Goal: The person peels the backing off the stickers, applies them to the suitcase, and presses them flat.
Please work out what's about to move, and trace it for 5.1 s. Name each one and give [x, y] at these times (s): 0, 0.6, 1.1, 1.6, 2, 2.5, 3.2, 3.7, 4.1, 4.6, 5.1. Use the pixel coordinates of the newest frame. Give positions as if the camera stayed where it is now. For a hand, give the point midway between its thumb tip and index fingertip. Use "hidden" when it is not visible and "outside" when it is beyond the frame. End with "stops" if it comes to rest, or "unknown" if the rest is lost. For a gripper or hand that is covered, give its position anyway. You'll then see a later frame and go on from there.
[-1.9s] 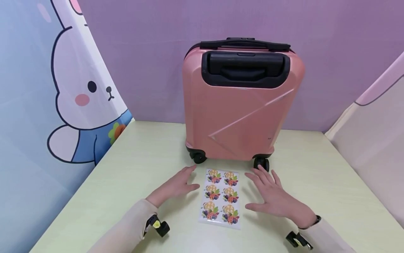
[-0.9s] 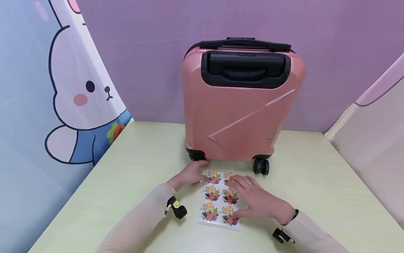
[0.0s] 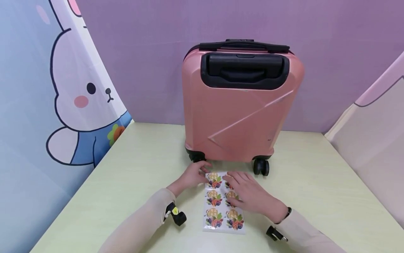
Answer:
white sheet of fruit stickers: [224, 201] [229, 202] [229, 200] [228, 197] [231, 197] stops
colorful fruit sticker: [215, 181] [218, 180] [219, 176] [218, 173] [219, 173] [220, 171] [219, 172] [219, 172] [219, 173] [222, 173] [223, 172]
right hand: [224, 188] [223, 181] [221, 176] [220, 170] [219, 168] [219, 166] [220, 168] [220, 170] [221, 170] [224, 168] [224, 167]

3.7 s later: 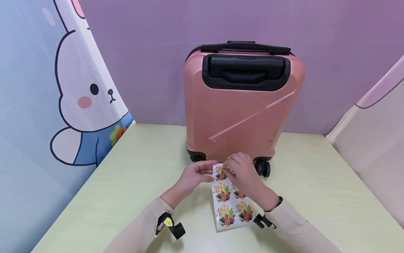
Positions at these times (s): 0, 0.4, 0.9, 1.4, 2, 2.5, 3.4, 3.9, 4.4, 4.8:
right hand: [222, 170] [222, 171] [226, 169] [226, 167] [227, 167] stops

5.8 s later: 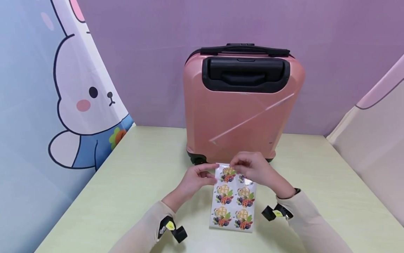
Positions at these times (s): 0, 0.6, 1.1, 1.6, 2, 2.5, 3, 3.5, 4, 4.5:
white sheet of fruit stickers: [234, 197] [235, 197] [233, 196] [234, 196] [233, 197] [233, 198] [231, 206] stops
colorful fruit sticker: [228, 174] [228, 173] [230, 171] [230, 167] [229, 161] [227, 152] [227, 148] [226, 145] [226, 143] [226, 142]
left hand: [216, 174] [216, 173] [215, 174] [215, 174] [215, 174] [214, 174] [214, 181] [210, 180] [213, 166] [217, 149]
right hand: [231, 169] [231, 167] [232, 164] [232, 159] [231, 152] [231, 142] [230, 138] [231, 135] [230, 134] [229, 131]

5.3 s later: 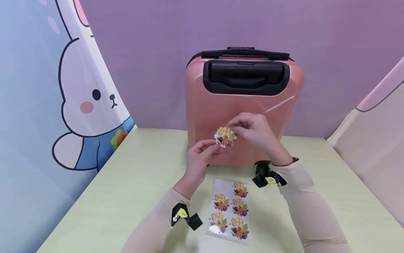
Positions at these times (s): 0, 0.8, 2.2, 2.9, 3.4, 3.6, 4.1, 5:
colorful fruit sticker: [225, 137] [222, 129] [212, 110] [209, 109] stops
left hand: [216, 144] [213, 136] [206, 124] [204, 123] [202, 123] [201, 123] [201, 122] [196, 124]
right hand: [228, 127] [228, 118] [224, 106] [220, 108] [220, 110] [219, 110] [222, 107] [217, 110]

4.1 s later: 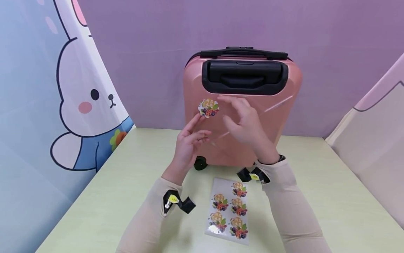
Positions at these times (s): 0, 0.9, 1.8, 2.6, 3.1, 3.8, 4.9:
left hand: [200, 122] [195, 124] [194, 126] [193, 130] [195, 137] [204, 163] [207, 183]
right hand: [220, 107] [216, 110] [203, 113] [217, 119] [228, 120] [238, 143] [246, 179]

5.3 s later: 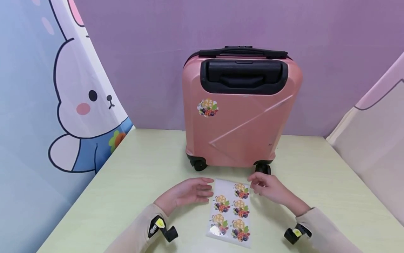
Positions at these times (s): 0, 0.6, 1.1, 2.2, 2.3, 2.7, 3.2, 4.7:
white sheet of fruit stickers: [230, 211] [231, 211] [235, 212] [238, 199] [237, 198] [236, 196] [236, 186] [232, 182]
left hand: [209, 183] [213, 184] [220, 186] [221, 183] [221, 181] [221, 181] [220, 177] [223, 178]
right hand: [249, 184] [251, 186] [251, 185] [243, 182] [241, 183] [235, 184] [230, 180] [229, 179]

